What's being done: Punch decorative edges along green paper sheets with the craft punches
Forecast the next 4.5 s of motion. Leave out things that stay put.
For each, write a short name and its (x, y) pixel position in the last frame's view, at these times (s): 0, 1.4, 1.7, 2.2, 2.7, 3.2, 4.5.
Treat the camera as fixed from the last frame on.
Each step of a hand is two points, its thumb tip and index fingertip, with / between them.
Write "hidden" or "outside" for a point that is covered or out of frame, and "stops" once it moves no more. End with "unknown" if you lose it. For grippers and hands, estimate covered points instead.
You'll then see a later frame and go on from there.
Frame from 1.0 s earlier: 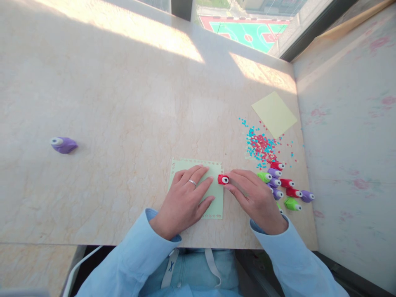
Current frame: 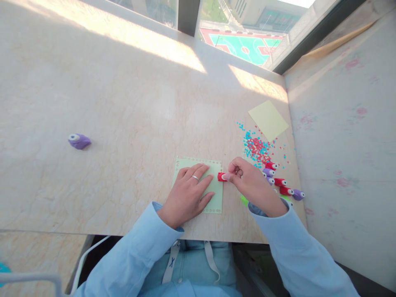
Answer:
red craft punch: (223, 177) (225, 176) (238, 174) (232, 168) (242, 172) (247, 187) (162, 171)
left hand: (212, 192)/(213, 179) (212, 193)/(213, 181) (212, 193)/(212, 180) (212, 194)/(212, 182) (209, 197)/(209, 185) (236, 208)/(233, 179) (160, 174)/(163, 165)
right hand: (225, 174)/(230, 175) (228, 180)/(224, 173) (241, 176)/(235, 171) (232, 174)/(226, 166) (246, 174)/(241, 165) (257, 188)/(247, 172) (225, 213)/(226, 193)

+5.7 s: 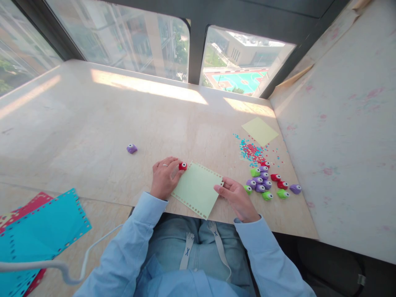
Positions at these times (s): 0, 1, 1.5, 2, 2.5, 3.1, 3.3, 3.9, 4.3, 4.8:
red craft punch: (183, 166) (183, 166) (182, 166) (182, 166) (182, 166) (181, 167) (180, 166) (174, 163) (175, 163) (182, 170)
light green paper sheet with punched edges: (198, 189) (199, 184) (200, 184) (195, 182) (196, 183) (197, 190) (207, 189) (201, 193) (232, 167) (219, 189)
left hand: (182, 169)/(182, 163) (182, 170)/(182, 163) (186, 172)/(182, 163) (186, 173)/(182, 163) (186, 173)/(183, 162) (182, 169)/(182, 164) (180, 169)/(181, 165) (173, 166)/(173, 161) (175, 166)/(174, 162) (181, 171)/(184, 168)
right hand: (215, 185)/(212, 178) (222, 179)/(224, 175) (223, 186)/(227, 177) (217, 177)/(218, 174) (216, 172)/(215, 166) (213, 179)/(211, 175) (226, 176)/(224, 172) (214, 175)/(211, 171) (252, 162)/(250, 157) (231, 172)/(229, 168)

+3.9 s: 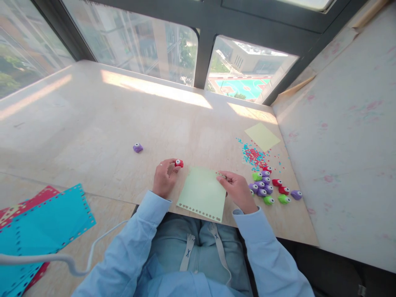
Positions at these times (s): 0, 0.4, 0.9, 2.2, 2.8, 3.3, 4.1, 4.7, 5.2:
red craft punch: (179, 163) (180, 164) (186, 171) stops
light green paper sheet with punched edges: (204, 194) (235, 170) (222, 191) (209, 184) (207, 182) stops
left hand: (178, 166)/(177, 162) (180, 166)/(178, 163) (185, 172)/(188, 169) (187, 173)/(188, 169) stops
right hand: (217, 177)/(214, 173) (255, 165)/(253, 161) (235, 174)/(232, 171) (221, 168)/(217, 166) (218, 166)/(214, 164) (217, 167)/(214, 166) (217, 166)/(214, 166) (208, 186)/(204, 175) (206, 185)/(201, 178)

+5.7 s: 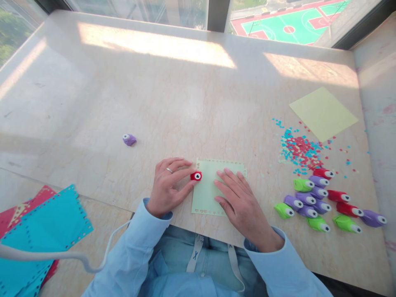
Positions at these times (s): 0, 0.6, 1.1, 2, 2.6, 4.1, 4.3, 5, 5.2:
red craft punch: (196, 176) (196, 175) (196, 176) (198, 175) (198, 172) (187, 167) (182, 166) (136, 155) (136, 154)
left hand: (195, 179)/(197, 172) (196, 180)/(197, 170) (194, 167)/(193, 162) (201, 168)/(196, 166) (200, 168)/(194, 167) (191, 165)/(190, 160) (185, 171)/(185, 159) (141, 155)/(138, 144) (174, 165)/(175, 158)
right hand: (219, 197)/(213, 184) (222, 197)/(217, 181) (240, 205)/(234, 193) (253, 228)/(248, 216) (253, 228)/(247, 217) (246, 224)/(237, 212) stops

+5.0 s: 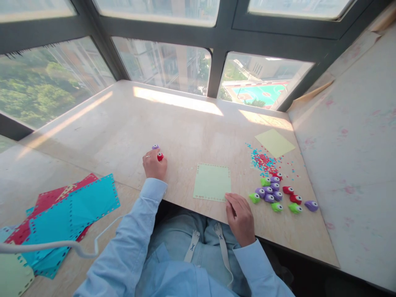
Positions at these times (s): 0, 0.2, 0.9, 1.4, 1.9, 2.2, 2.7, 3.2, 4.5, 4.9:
lime green craft punch: (254, 198) (254, 198) (254, 198) (254, 198) (254, 198) (254, 198) (254, 198) (254, 198) (241, 189) (252, 181)
left hand: (163, 157)/(162, 150) (184, 164)/(185, 160) (191, 167)/(193, 170) (208, 154)/(204, 159) (224, 157)/(220, 159) (233, 157)/(228, 159) (258, 161)/(260, 155) (232, 169)/(233, 165) (223, 185)/(224, 174) (223, 185)/(224, 174)
right hand: (229, 204)/(224, 196) (229, 203)/(224, 196) (230, 203)/(224, 196) (231, 204)/(224, 196) (231, 203)/(224, 196) (232, 204)/(224, 196) (232, 204)/(224, 196) (236, 205)/(227, 197) (243, 192)/(241, 185) (250, 183)/(253, 179)

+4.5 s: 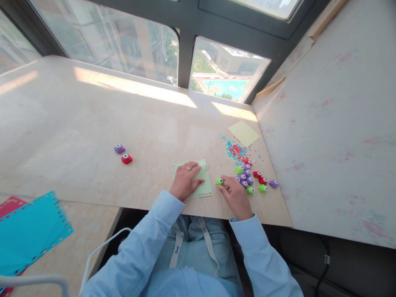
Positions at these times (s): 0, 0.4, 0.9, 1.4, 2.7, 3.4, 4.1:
lime green craft punch: (220, 181) (229, 172) (231, 166) (213, 169) stops
right hand: (221, 184)/(219, 178) (227, 174)/(229, 170) (231, 168)/(232, 163) (216, 171)/(211, 166) stops

